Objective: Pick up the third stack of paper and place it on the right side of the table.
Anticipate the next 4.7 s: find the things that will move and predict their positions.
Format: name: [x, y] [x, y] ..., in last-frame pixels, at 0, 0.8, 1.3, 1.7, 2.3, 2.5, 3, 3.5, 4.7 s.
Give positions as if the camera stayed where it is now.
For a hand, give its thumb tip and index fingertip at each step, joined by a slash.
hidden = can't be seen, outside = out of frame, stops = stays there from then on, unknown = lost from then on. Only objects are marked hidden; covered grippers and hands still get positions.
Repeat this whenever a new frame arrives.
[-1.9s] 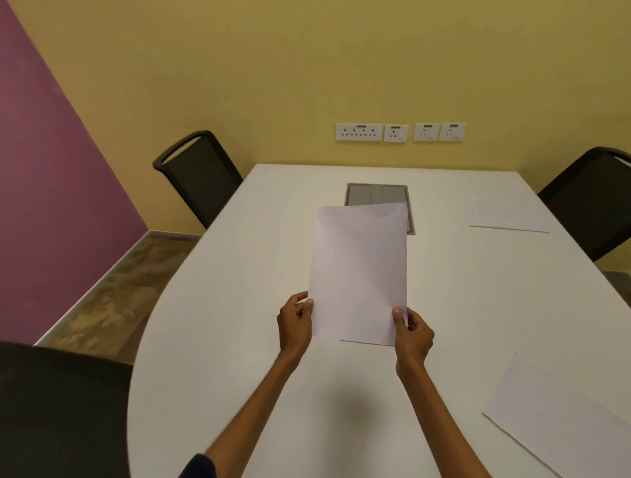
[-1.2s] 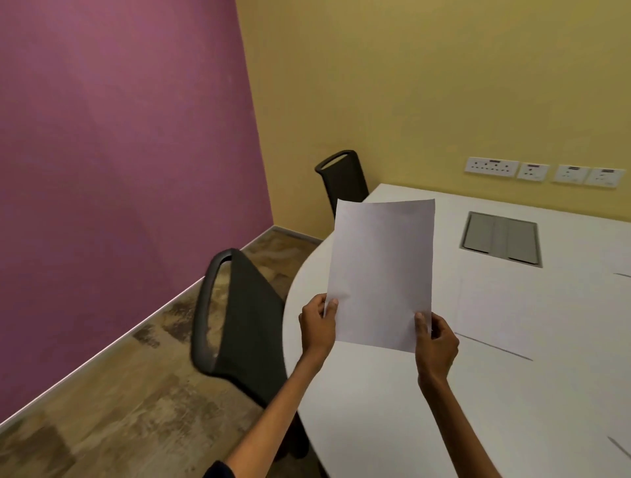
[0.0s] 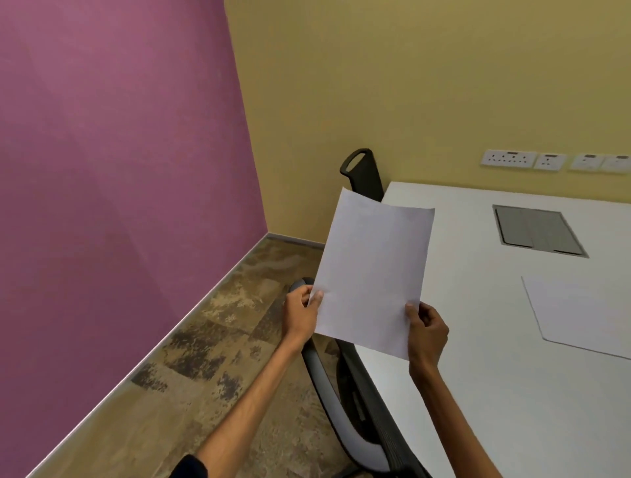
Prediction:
stack of white paper: [375, 273] [410, 265] [431, 288] [432, 301] [428, 334] [427, 339] [422, 344] [421, 343] [426, 349]
left hand: [320, 291]/[324, 292] [367, 259]/[368, 261] [387, 275]/[384, 280] [390, 287]/[383, 285] [392, 314]/[384, 312] [391, 317]/[383, 314] [390, 325]/[386, 320] [389, 331]/[420, 315] [388, 333]/[424, 315]
right hand: [411, 304]/[412, 303] [423, 302]/[429, 305] [442, 323]/[450, 327] [438, 334]/[448, 342] [438, 364]/[448, 377] [435, 368]/[444, 380] [429, 370]/[438, 382] [411, 362]/[457, 358] [417, 374]/[465, 363]

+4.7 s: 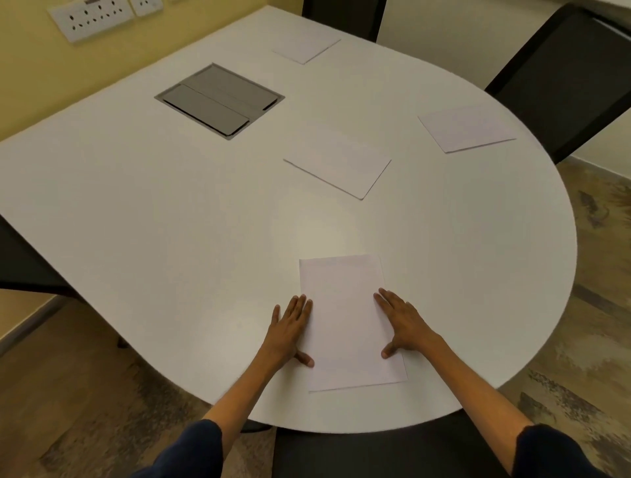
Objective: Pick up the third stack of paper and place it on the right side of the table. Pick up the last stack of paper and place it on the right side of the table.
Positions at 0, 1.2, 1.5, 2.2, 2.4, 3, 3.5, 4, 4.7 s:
left hand: [315, 364]/[306, 298] [398, 354]/[343, 276] [565, 402]/[475, 287] outside outside [580, 232]/[529, 216] [495, 186]/[463, 193] [439, 182]/[416, 190] [361, 186]/[348, 196]
right hand: [379, 354]/[379, 290] [452, 313]/[470, 271] [609, 354]/[628, 297] outside outside outside/[623, 189] [535, 162]/[524, 148] [464, 147]/[455, 142] [392, 161]/[392, 152]

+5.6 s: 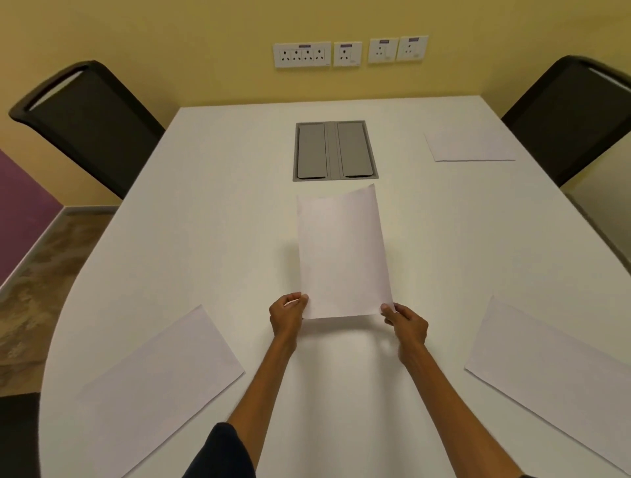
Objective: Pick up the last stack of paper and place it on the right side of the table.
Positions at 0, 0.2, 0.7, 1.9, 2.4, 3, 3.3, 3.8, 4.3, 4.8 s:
stack of white paper: [342, 253] [346, 248] [335, 294] outside hidden hidden outside outside outside outside
left hand: [305, 297]/[302, 297] [306, 296]/[297, 292] [291, 351]/[293, 357] unknown
right hand: [382, 307]/[388, 306] [390, 321]/[394, 317] [387, 357]/[384, 341] unknown

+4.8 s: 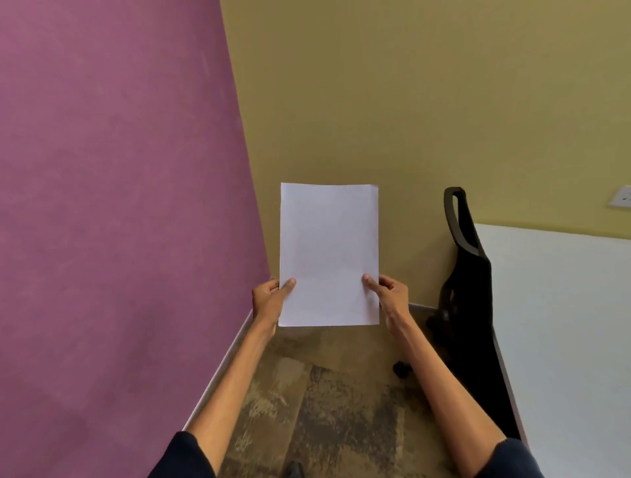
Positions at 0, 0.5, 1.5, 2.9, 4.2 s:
stack of white paper: [329, 254] [379, 192] [536, 159] [549, 280] [541, 287]
left hand: [296, 283]/[295, 291] [348, 205]/[349, 207] [499, 164]/[498, 166] [526, 265]/[533, 262] [519, 270]/[546, 268]
right hand: [364, 276]/[365, 277] [400, 214]/[400, 218] [544, 185]/[544, 187] [544, 299]/[547, 300] [536, 301]/[565, 311]

